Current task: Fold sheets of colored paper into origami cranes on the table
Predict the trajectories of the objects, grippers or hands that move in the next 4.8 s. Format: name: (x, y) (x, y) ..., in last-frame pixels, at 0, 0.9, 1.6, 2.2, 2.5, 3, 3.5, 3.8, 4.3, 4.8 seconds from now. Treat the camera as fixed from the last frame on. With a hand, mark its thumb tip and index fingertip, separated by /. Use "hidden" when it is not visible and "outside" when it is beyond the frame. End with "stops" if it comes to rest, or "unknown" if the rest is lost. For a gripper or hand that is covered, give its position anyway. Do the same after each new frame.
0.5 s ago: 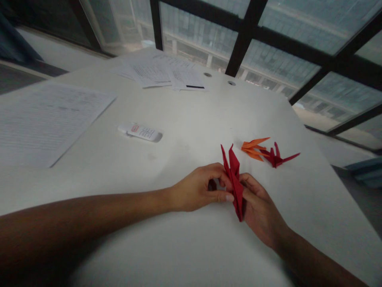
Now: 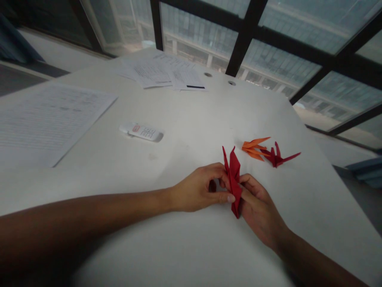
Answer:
red paper origami crane: (235, 185) (225, 190) (225, 220) (232, 193) (233, 187) (237, 179) (237, 181) (242, 181) (243, 223) (232, 214)
left hand: (238, 202)/(235, 190) (233, 203)/(240, 191) (233, 211)/(240, 207) (233, 197)/(232, 189) (235, 193)/(230, 186) (234, 197)/(225, 192) (231, 188)/(228, 186) (230, 198)/(235, 196) (228, 204)/(245, 189) (223, 195)/(229, 199)
right hand: (236, 185)/(238, 187) (245, 205)/(242, 211) (250, 209)/(247, 217) (234, 197)/(234, 199) (234, 193)/(234, 197) (238, 188)/(240, 194) (237, 188)/(236, 186) (242, 190)/(237, 189) (249, 204)/(245, 196) (244, 203)/(241, 196)

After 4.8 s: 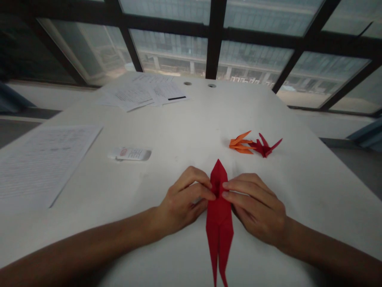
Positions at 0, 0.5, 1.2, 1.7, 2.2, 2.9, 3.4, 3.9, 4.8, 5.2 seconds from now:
red paper origami crane: (219, 215) (217, 187) (216, 192) (218, 198) (221, 189) (220, 180) (220, 182) (220, 188) (215, 189) (217, 182)
left hand: (211, 198)/(214, 201) (218, 199)/(215, 195) (220, 202)/(223, 198) (218, 185)/(217, 192) (217, 188)/(222, 175) (214, 190)/(220, 180) (213, 191)/(219, 180) (219, 189)/(219, 186) (212, 178)/(208, 176) (217, 187)/(216, 178)
right hand: (232, 202)/(222, 197) (225, 204)/(230, 183) (226, 198)/(224, 200) (222, 185)/(222, 194) (223, 181)/(227, 175) (227, 187)/(221, 179) (225, 189)/(219, 180) (224, 184)/(223, 187) (226, 190)/(224, 187) (222, 190)/(220, 180)

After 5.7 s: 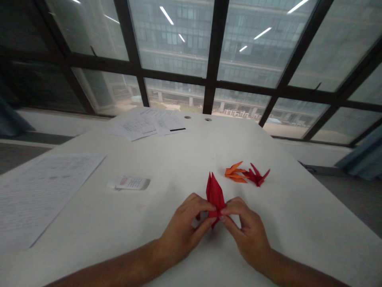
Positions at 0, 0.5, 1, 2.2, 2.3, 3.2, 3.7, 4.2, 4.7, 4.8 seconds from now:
red paper origami crane: (215, 199) (217, 197) (218, 196) (222, 227) (223, 228) (221, 220) (215, 204) (214, 206) (217, 209) (217, 210)
left hand: (212, 219)/(216, 214) (211, 214)/(219, 217) (218, 213)/(206, 205) (212, 229)/(215, 237) (211, 230)/(215, 238) (212, 230)/(215, 228) (214, 216)/(206, 195) (214, 215)/(210, 194) (211, 215)/(215, 195) (211, 216)/(216, 196)
right hand: (222, 216)/(221, 217) (228, 220)/(227, 219) (226, 202)/(225, 197) (226, 217)/(225, 217) (227, 219)/(225, 219) (227, 219)/(228, 215) (218, 217)/(222, 213) (219, 214)/(220, 200) (225, 216)/(222, 197) (227, 213)/(223, 199)

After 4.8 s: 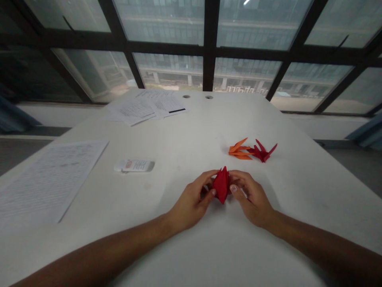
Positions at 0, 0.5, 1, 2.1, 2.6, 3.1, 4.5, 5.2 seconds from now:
left hand: (216, 191)/(220, 173) (218, 192)/(222, 176) (219, 195)/(223, 180) (218, 194)/(221, 179) (218, 196)/(222, 182) (217, 193)/(220, 182) (216, 189)/(217, 190) (222, 195)/(223, 188)
right hand: (232, 188)/(227, 175) (233, 184)/(232, 180) (233, 180)/(231, 181) (232, 182)/(228, 179) (230, 187)/(231, 186) (233, 187)/(235, 189) (229, 189)/(230, 196) (228, 190)/(229, 193)

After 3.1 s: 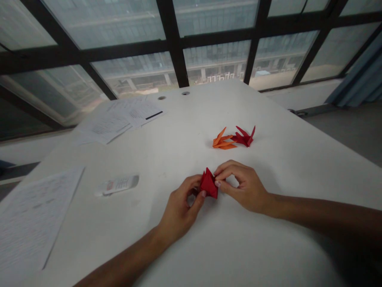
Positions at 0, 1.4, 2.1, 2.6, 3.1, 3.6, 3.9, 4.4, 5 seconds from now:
red paper origami crane: (209, 184) (210, 188) (210, 185) (209, 184) (199, 167) (201, 166) (202, 165) (206, 163) (212, 170)
left hand: (204, 192)/(205, 180) (203, 188)/(204, 189) (209, 193)/(210, 185) (201, 185)/(201, 182) (175, 168)/(171, 163) (176, 168)/(172, 164) (177, 169)/(177, 169) (191, 179)/(196, 171) (194, 184)/(200, 177)
right hand: (218, 182)/(219, 184) (214, 186)/(217, 192) (213, 187)/(215, 189) (216, 177)/(223, 181) (221, 165)/(229, 170) (222, 163)/(232, 168) (223, 160)/(232, 164) (220, 167)/(221, 158) (220, 171)/(215, 167)

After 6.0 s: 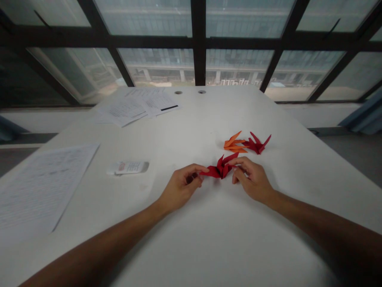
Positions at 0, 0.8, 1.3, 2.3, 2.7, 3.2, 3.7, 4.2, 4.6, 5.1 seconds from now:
red paper origami crane: (221, 169) (194, 152) (194, 152) (181, 155) (181, 157) (181, 157) (179, 158) (175, 151) (171, 143) (171, 143)
left hand: (203, 178)/(208, 173) (209, 190)/(216, 188) (187, 167)/(185, 149) (174, 147)/(173, 141) (170, 141)/(173, 142) (167, 142)/(174, 141) (180, 153)/(177, 151) (176, 148)/(177, 146) (172, 146)/(171, 141) (168, 141)/(164, 137)
right hand: (234, 170)/(229, 167) (232, 169)/(232, 162) (232, 171)/(230, 165) (231, 172)/(230, 166) (230, 172)/(229, 166) (230, 172)/(228, 166) (230, 173)/(228, 167) stops

